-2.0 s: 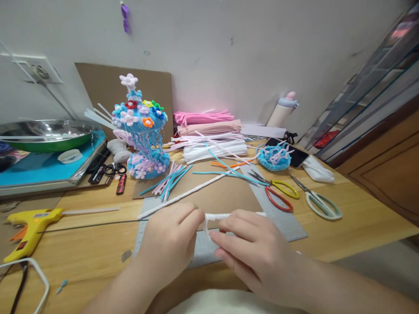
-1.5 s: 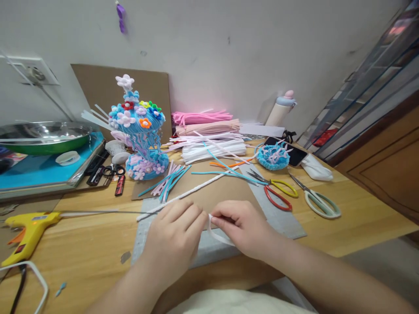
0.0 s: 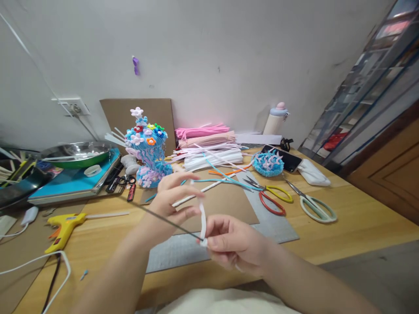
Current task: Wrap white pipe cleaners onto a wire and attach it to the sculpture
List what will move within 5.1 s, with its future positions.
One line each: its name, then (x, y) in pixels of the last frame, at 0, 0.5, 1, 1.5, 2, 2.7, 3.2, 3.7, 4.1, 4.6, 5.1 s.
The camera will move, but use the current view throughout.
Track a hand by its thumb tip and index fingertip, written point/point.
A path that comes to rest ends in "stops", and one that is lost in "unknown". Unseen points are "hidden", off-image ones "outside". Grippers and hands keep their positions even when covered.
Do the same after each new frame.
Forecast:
thin dark wire: (180, 228) (200, 201) (201, 208) (183, 225) (195, 205) (166, 231) (191, 199) (186, 208) (168, 222) (190, 206) (177, 235)
white pipe cleaner: (203, 216) (263, 225) (184, 215) (210, 193) (158, 250) (195, 205) (204, 252) (185, 212) (203, 207) (202, 252) (192, 214)
left hand: (198, 204)/(198, 200) (213, 216)/(218, 213) (201, 215)/(201, 219) (200, 209)/(199, 206) (203, 225)/(207, 229) (205, 219)/(205, 215) (210, 227)/(203, 212) (197, 213)/(200, 218) (199, 208)/(202, 209) (208, 228)/(209, 224) (194, 212)/(196, 220)
right hand: (208, 242)/(205, 238) (210, 211)/(208, 213) (214, 220)/(215, 224) (205, 239)/(201, 236) (213, 218)/(206, 215) (206, 255)/(197, 245) (213, 217)/(204, 213) (212, 226)/(206, 223) (206, 244)/(199, 234) (211, 222)/(201, 215) (210, 251)/(197, 241)

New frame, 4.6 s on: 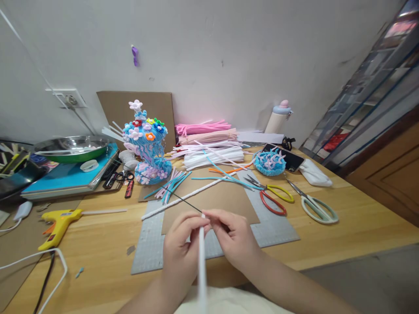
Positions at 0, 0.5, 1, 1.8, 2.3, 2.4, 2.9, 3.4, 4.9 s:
thin dark wire: (190, 205) (176, 236) (189, 198) (159, 237) (186, 199) (183, 201) (182, 203) (179, 210) (183, 203)
white pipe cleaner: (202, 253) (192, 214) (185, 214) (206, 203) (203, 207) (202, 201) (205, 198) (223, 190) (180, 211)
left hand: (209, 229)/(210, 224) (195, 211)/(196, 219) (202, 225)/(195, 212) (207, 220)/(208, 228) (209, 223)/(206, 225) (206, 222)/(204, 226) (205, 224)/(204, 227) (201, 220)/(200, 219) (202, 220)/(202, 220)
right hand: (211, 222)/(202, 215) (212, 254)/(198, 241) (211, 220)/(208, 216) (206, 260)/(190, 248) (207, 221)/(211, 219) (205, 222)/(210, 223) (204, 226)/(211, 235) (204, 228)/(200, 234) (204, 227)/(203, 233)

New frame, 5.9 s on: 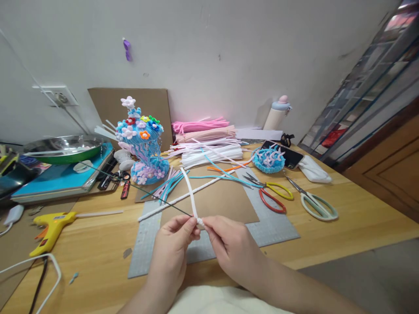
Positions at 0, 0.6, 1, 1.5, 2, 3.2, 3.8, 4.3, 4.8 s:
thin dark wire: (177, 208) (176, 211) (182, 204) (184, 201) (175, 211) (180, 208) (177, 212) (185, 207) (157, 207)
white pipe cleaner: (192, 195) (189, 256) (170, 219) (172, 224) (202, 192) (193, 212) (224, 216) (195, 209) (179, 211)
left hand: (200, 219)/(196, 220) (205, 226)/(197, 221) (194, 213)/(196, 213) (196, 219)/(197, 222) (201, 224)/(197, 220) (200, 219)/(199, 220) (207, 225)/(201, 219) (194, 210)/(201, 211) unknown
right hand: (210, 229)/(201, 233) (206, 228)/(200, 236) (205, 224)/(199, 228) (202, 224)/(201, 230) (203, 232)/(200, 238) (204, 232)/(199, 237) (208, 229)/(201, 239) (208, 225)/(200, 229) (220, 218)/(209, 212)

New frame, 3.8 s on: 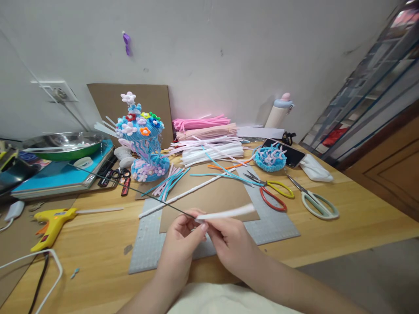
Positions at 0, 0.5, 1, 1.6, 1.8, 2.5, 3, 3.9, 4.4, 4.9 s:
thin dark wire: (178, 209) (185, 204) (157, 204) (194, 223) (188, 218) (186, 212) (183, 218) (183, 225) (182, 222) (182, 217)
white pipe cleaner: (225, 214) (195, 207) (180, 208) (190, 260) (194, 252) (206, 216) (205, 217) (192, 203) (184, 202) (188, 210)
left hand: (208, 222)/(202, 217) (195, 208)/(201, 209) unknown
right hand: (209, 227)/(202, 236) (208, 222)/(201, 227) (221, 215)/(210, 210) (220, 220)/(210, 221) (220, 217)/(209, 215) (213, 217)/(214, 228) (217, 223)/(213, 225) (217, 231)/(218, 239) (220, 231)/(215, 237) (203, 227)/(194, 226)

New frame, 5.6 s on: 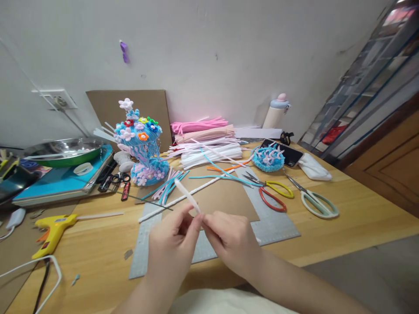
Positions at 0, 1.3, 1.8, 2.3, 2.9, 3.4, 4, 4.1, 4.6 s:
thin dark wire: (170, 208) (173, 227) (186, 204) (163, 242) (189, 209) (174, 224) (189, 205) (188, 207) (172, 223)
white pipe cleaner: (190, 198) (207, 211) (178, 236) (197, 226) (196, 236) (195, 224) (205, 222) (202, 236) (193, 230)
left hand: (199, 215)/(200, 208) (196, 213)/(194, 214) (194, 225)/(195, 224) (204, 215)/(204, 218) (203, 229)/(203, 224) (199, 213)/(200, 221) (198, 228)/(194, 223) (203, 231)/(202, 225) (194, 217)/(196, 225)
right hand: (206, 224)/(204, 230) (201, 237)/(199, 244) (208, 219)/(203, 219) (199, 260)/(194, 256) (211, 224)/(199, 217) (203, 244)/(200, 241) (212, 224)/(200, 215) (212, 225)/(199, 215) (205, 246)/(199, 244)

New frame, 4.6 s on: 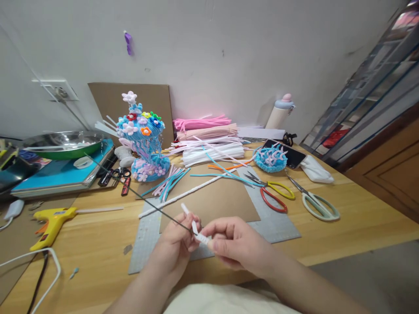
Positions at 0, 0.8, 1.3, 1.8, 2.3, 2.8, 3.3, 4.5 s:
thin dark wire: (174, 220) (190, 204) (188, 206) (164, 235) (181, 206) (193, 207) (162, 255) (180, 223)
white pipe cleaner: (194, 228) (209, 204) (194, 233) (195, 234) (206, 218) (199, 218) (194, 250) (200, 236)
left hand: (196, 215)/(197, 223) (201, 231)/(202, 228) (198, 231)/(201, 228) (202, 220)/(203, 227) (199, 228)/(200, 219) (189, 216)/(191, 221) (204, 229)/(205, 233) (195, 219)/(196, 223)
right hand: (208, 244)/(200, 242) (212, 224)/(201, 214) (213, 224)/(203, 213) (207, 264)/(186, 241) (213, 229)/(196, 215) (215, 228)/(202, 222) (208, 276)/(184, 258) (219, 251)/(198, 236)

